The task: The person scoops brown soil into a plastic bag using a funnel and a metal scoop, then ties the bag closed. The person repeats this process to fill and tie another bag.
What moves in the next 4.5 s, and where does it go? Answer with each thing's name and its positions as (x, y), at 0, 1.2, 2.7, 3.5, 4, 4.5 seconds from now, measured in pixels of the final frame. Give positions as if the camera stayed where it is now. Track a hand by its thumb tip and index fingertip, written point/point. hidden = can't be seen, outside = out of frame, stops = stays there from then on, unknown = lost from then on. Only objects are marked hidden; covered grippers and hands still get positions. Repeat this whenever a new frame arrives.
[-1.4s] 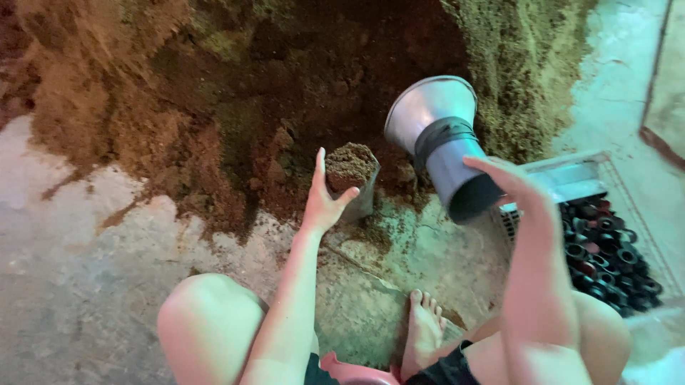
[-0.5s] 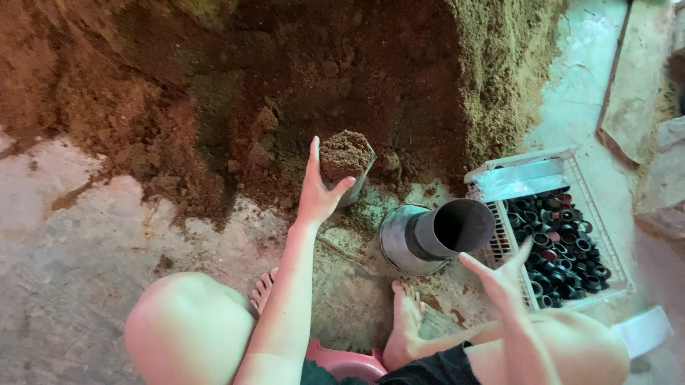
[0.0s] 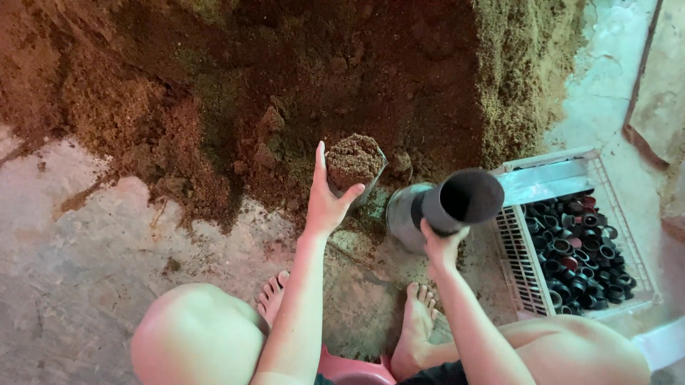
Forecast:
clear plastic bag of soil: (356, 169) (359, 179) (349, 180) (363, 185) (349, 204) (347, 200)
grey funnel with pipe spout: (437, 211) (459, 169) stops
left hand: (369, 179)/(318, 139) (338, 225)/(335, 191) (326, 184)/(307, 187) (335, 171)/(331, 192) (310, 185)/(299, 199) (327, 200)/(318, 218)
right hand: (425, 215)/(466, 218) (381, 200)/(348, 173) (372, 164)/(375, 161) (393, 157)/(393, 171) (377, 184)/(394, 203) (373, 178)/(389, 195)

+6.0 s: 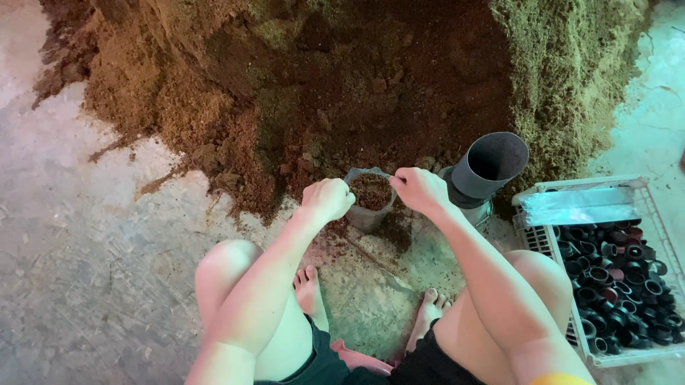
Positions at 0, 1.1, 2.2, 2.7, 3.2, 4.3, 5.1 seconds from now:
clear plastic bag of soil: (369, 200) (375, 193) (385, 173) (378, 194) (372, 196) (374, 200) (377, 199)
left hand: (350, 193)/(340, 210) (358, 172)/(341, 203) (357, 159)/(355, 176) (363, 180)/(346, 205) (349, 184)/(342, 200) (353, 188)/(339, 204) (360, 191)/(351, 204)
right hand: (395, 176)/(402, 191) (399, 173)/(411, 178) (420, 164)/(419, 178) (400, 179)/(415, 193) (394, 189)/(408, 207) (399, 184)/(416, 200) (399, 194)/(413, 204)

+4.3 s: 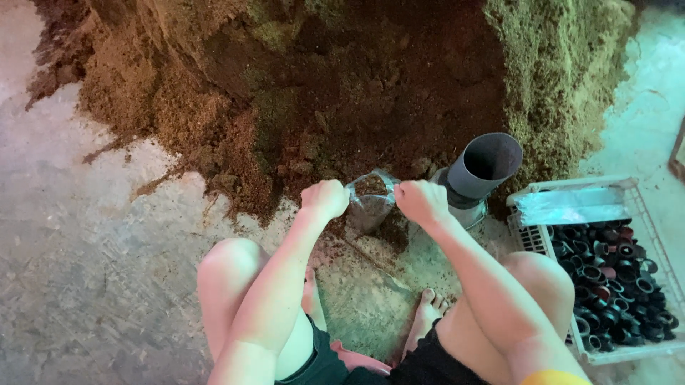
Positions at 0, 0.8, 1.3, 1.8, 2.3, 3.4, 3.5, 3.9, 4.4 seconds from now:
clear plastic bag of soil: (371, 201) (374, 200) (379, 185) (378, 198) (374, 192) (377, 191) (375, 205) (377, 199) (377, 215)
left hand: (351, 189)/(337, 205) (358, 192)/(349, 206) (357, 172)/(350, 192) (358, 193)/(350, 203) (358, 172)/(345, 187) (357, 169)/(349, 189) (356, 184)/(345, 198) (359, 191)/(347, 205) (353, 209)/(341, 217)
right hand: (396, 185)/(413, 201) (396, 195)/(410, 205) (407, 168)/(420, 190) (409, 185)/(420, 202) (395, 198)/(410, 205) (404, 171)/(412, 194) (400, 182)/(410, 203) (400, 185)/(417, 202) (402, 208)/(419, 227)

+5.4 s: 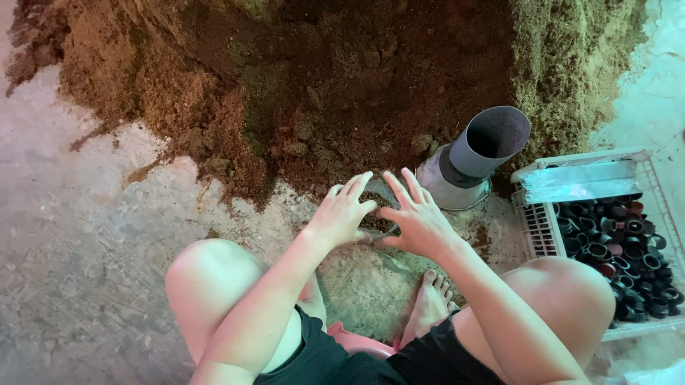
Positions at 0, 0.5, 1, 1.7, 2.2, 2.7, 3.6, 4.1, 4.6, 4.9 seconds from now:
clear plastic bag of soil: (376, 211) (374, 218) (377, 221) (376, 223) (376, 226) (379, 224) (373, 224) (376, 217) (379, 225) (381, 232)
left hand: (370, 241)/(372, 209) (364, 209)/(362, 211) (365, 216)/(367, 217) (385, 236)/(377, 206) (378, 218)/(375, 216) (378, 219)/(379, 215) (372, 214)/(372, 213) (374, 208)/(373, 211) (372, 210)/(376, 217) (375, 219)/(375, 224)
right hand: (384, 246)/(385, 216) (383, 207)/(385, 209) (378, 219)/(383, 208) (379, 211)/(386, 214) (378, 223)/(386, 215) (383, 215)/(385, 209) (373, 218)/(373, 209) (375, 211)/(373, 205) (377, 212)/(378, 212) (378, 220)/(380, 220)

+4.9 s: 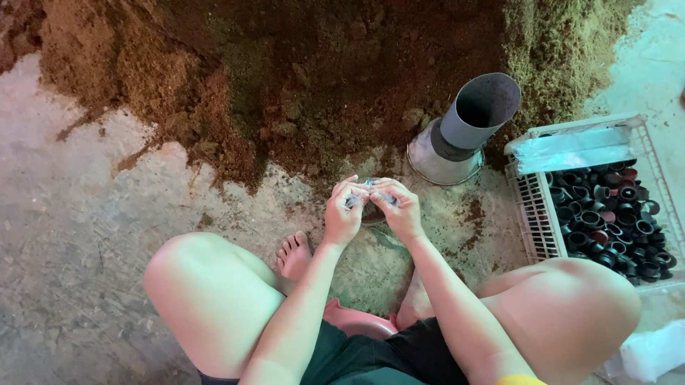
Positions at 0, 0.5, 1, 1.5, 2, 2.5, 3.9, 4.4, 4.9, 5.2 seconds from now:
clear plastic bag of soil: (371, 205) (369, 199) (370, 204) (371, 197) (370, 199) (363, 200) (378, 196) stops
left hand: (364, 193)/(365, 198) (359, 191)/(365, 191) (365, 194)/(364, 198) (368, 184)/(367, 187) (371, 190)/(368, 180) (361, 175)/(361, 175) (348, 189)/(348, 187) (360, 189)/(376, 188) (365, 198)/(374, 190) (380, 210)/(377, 200)
right hand: (367, 194)/(369, 193) (367, 187)/(369, 188) (367, 193)/(368, 193) (366, 184)/(369, 184) (373, 191)/(376, 175) (370, 205)/(368, 185) (409, 203)/(410, 195) (403, 210)/(409, 208) (397, 195)/(398, 194) (401, 193)/(401, 192)

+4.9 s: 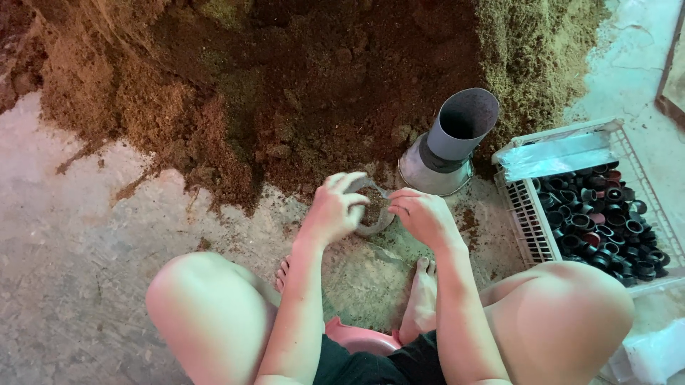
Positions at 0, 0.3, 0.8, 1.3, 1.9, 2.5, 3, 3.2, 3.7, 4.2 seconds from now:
left hand: (358, 212)/(367, 204) (374, 223)/(371, 213) (363, 209)/(363, 212) (362, 209)/(357, 211) (385, 235)/(375, 198) (364, 208)/(364, 203) (364, 205)/(363, 202) (363, 206)/(362, 203) (365, 207)/(362, 206) (369, 210)/(364, 201)
right hand: (390, 208)/(391, 207) (394, 206)/(393, 205) (396, 204)/(399, 199) (373, 207)/(379, 208) (375, 204)/(380, 210) (367, 211)/(367, 187) (375, 197)/(377, 197) (359, 216)/(365, 178) (362, 213)/(366, 207) (367, 207)/(367, 206)

